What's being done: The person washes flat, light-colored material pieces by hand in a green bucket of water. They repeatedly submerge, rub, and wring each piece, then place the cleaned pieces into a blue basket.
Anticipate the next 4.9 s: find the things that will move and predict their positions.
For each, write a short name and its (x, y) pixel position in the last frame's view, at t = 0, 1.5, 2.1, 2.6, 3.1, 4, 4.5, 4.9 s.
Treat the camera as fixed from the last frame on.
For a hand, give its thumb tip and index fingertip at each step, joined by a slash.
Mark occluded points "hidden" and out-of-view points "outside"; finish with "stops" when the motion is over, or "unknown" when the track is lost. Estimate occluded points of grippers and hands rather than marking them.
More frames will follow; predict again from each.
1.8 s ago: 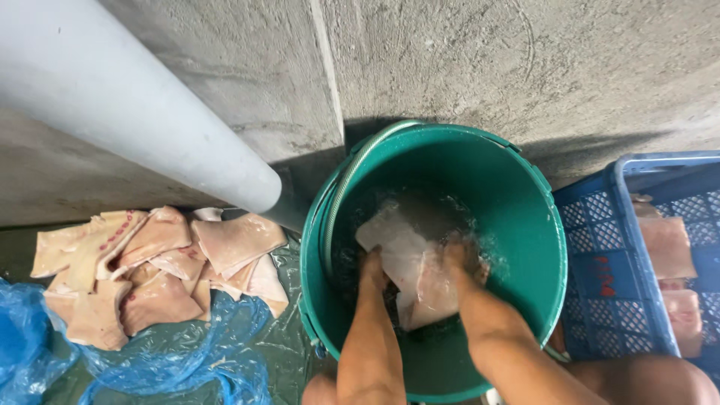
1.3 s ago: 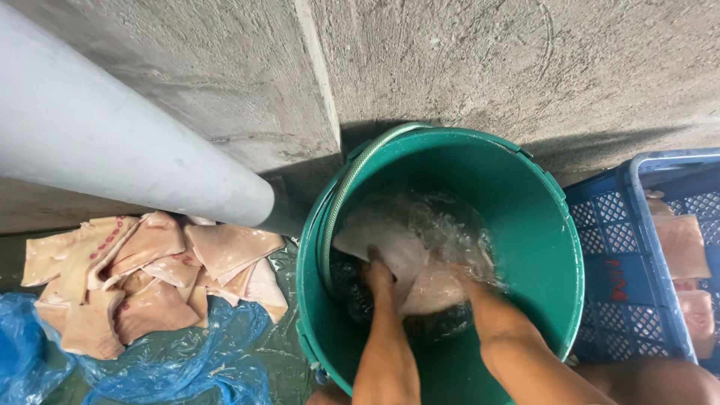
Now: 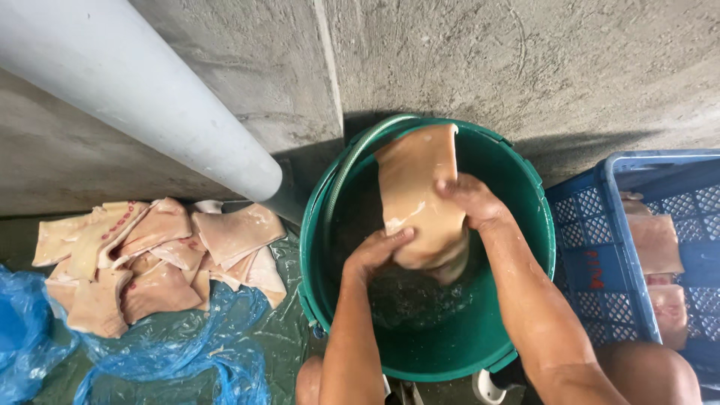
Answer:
pale pork skin piece: (421, 197) (401, 252) (399, 236) (401, 225) (411, 187) (306, 214) (323, 202) (321, 208)
left hand: (413, 230)/(417, 227) (392, 250)/(395, 253) (394, 238)/(392, 256) (398, 230)/(391, 234) (409, 261)/(398, 228) (311, 247)/(296, 248) (345, 219)/(338, 213) (402, 250)/(394, 202)
right hand: (440, 189)/(427, 184) (400, 214)/(407, 202) (417, 217)/(411, 217) (412, 225)/(411, 224) (440, 179)/(435, 178) (286, 147)/(296, 145) (409, 189)/(423, 177) (420, 259)/(436, 255)

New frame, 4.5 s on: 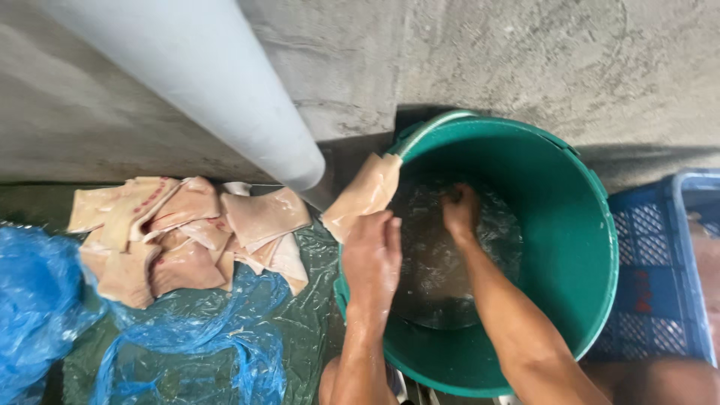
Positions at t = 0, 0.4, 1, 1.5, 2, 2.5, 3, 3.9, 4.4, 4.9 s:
long pork skin piece with red stamp: hidden (452, 247) (438, 249) (480, 247) (418, 256) hidden hidden (435, 216) stops
left hand: (394, 221)/(387, 214) (443, 255)/(440, 204) (432, 246)/(428, 213) (474, 232)/(431, 205) (407, 252)/(394, 233) (424, 267)/(420, 234) (418, 261)/(409, 225) (423, 263)/(429, 228) (422, 252)/(413, 238) (422, 245)/(420, 219)
right hand: (445, 189)/(462, 177) (446, 261)/(462, 258) (439, 251)/(445, 235) (462, 277)/(472, 255) (438, 272)/(433, 255) (433, 271)/(442, 265) (425, 261)/(426, 258) (442, 216)/(439, 216) (434, 218)/(435, 222) (423, 213)/(419, 224)

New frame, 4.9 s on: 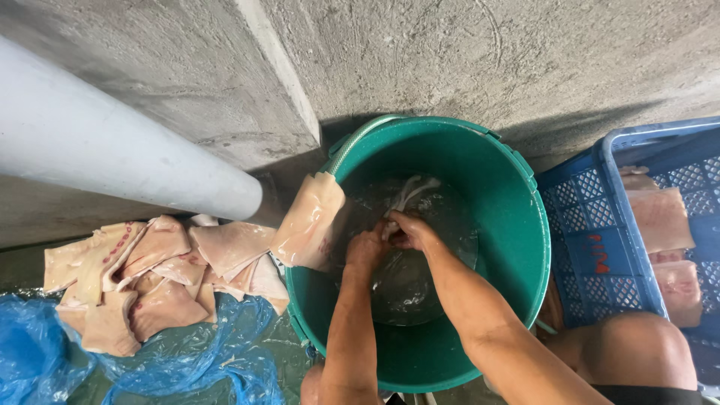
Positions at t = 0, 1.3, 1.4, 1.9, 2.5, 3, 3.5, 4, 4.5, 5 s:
long pork skin piece with red stamp: (399, 208) hidden hidden hidden hidden (391, 208) (370, 224) (377, 233) (387, 237) (379, 258)
left hand: (390, 244)/(386, 219) (387, 225)/(385, 221) (386, 224)/(384, 221) (392, 227)/(388, 218) (394, 221)/(390, 211) (383, 213)/(376, 198) (372, 209)/(367, 200) (375, 238)/(362, 224) (383, 265)/(370, 256) (375, 253)/(369, 241)
right hand: (389, 211)/(387, 223) (397, 215)/(401, 210) (398, 216)/(407, 206) (395, 216)/(407, 203) (402, 213)/(408, 208) (393, 227)/(390, 200) (384, 226)/(377, 214) (389, 252)/(379, 246) (379, 249)/(386, 242) (381, 240)/(396, 222)

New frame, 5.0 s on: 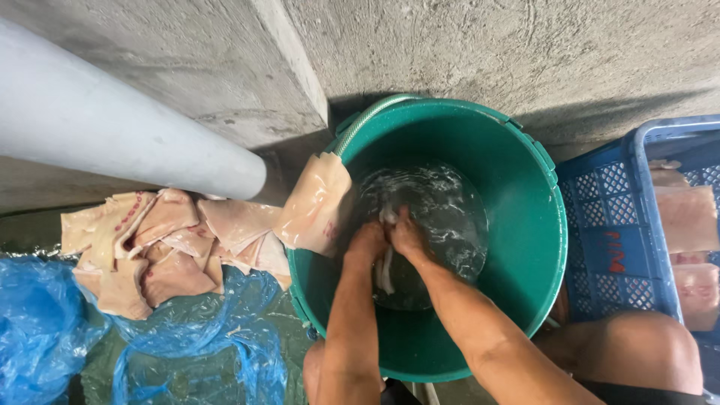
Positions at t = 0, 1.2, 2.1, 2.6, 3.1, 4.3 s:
long pork skin piece with red stamp: (386, 242) (399, 253) (437, 226) (422, 211) (421, 234) (469, 254)
left hand: (382, 236)/(376, 224) (382, 228)/(377, 219) (391, 231)/(388, 214) (453, 244)/(410, 195) (397, 232)/(386, 210) (437, 282)/(438, 254)
right hand: (388, 223)/(406, 205) (408, 233)/(428, 222) (452, 174)/(438, 179) (409, 199)/(432, 196) (428, 212)/(428, 190) (527, 237)/(532, 200)

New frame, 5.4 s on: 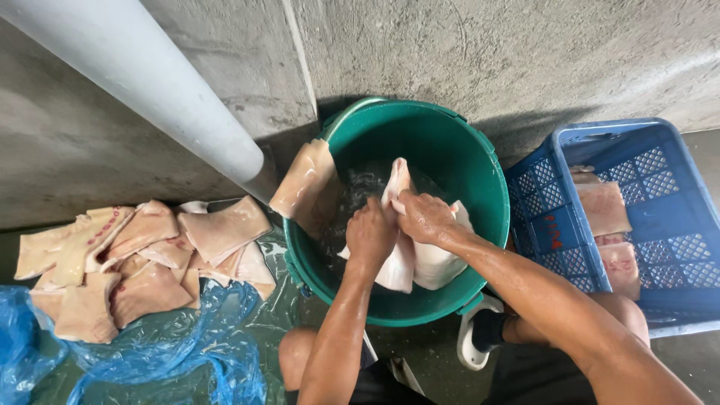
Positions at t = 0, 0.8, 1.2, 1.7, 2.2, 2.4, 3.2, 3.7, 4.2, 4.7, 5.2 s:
long pork skin piece with red stamp: (405, 239) (411, 218) (418, 193) (425, 163) (393, 190) (384, 213) (393, 213) (396, 220) (375, 227) (394, 258) (404, 232)
left hand: (392, 221)/(382, 211) (404, 215)/(395, 204) (401, 215)/(389, 210) (382, 226)/(369, 223) (355, 187)/(364, 174) (352, 190)/(360, 195) (365, 216)/(371, 225) (362, 210)/(383, 214) (387, 226)/(391, 230) (380, 217)/(385, 219) (387, 225)/(383, 226)
right hand: (401, 216)/(403, 204) (422, 204)/(411, 186) (448, 189)/(443, 177) (490, 122)/(491, 105) (431, 190)/(422, 176) (415, 167)/(409, 157) (372, 236)/(368, 233) (378, 244)/(376, 239) (408, 237)/(406, 244) (404, 219)/(404, 223) (340, 227)/(336, 227)

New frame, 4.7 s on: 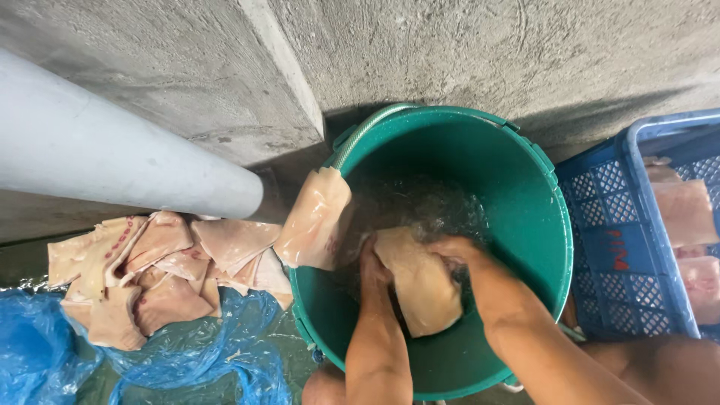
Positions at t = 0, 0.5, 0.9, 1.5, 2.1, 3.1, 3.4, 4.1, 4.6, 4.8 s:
long pork skin piece with red stamp: (419, 279) (429, 250) (433, 242) (395, 249) (422, 242) (408, 249) (418, 268) (421, 278) (438, 226) (412, 229)
left hand: (401, 235)/(407, 236) (409, 243)/(405, 240) (424, 236)/(436, 242) (439, 247)/(435, 251) (399, 233)/(410, 233) (392, 243)/(404, 247) (411, 257)/(399, 261) (419, 235)/(416, 243) (400, 207)/(415, 210) (394, 235)/(400, 245)
right hand: (429, 231)/(429, 233) (355, 250)/(352, 246) (425, 222)/(437, 221) (423, 248)/(439, 243) (433, 220)/(433, 222) (416, 241)/(424, 227) (405, 218)/(413, 211) (418, 231)/(417, 234) (414, 216)/(408, 214) (412, 231)/(422, 203)

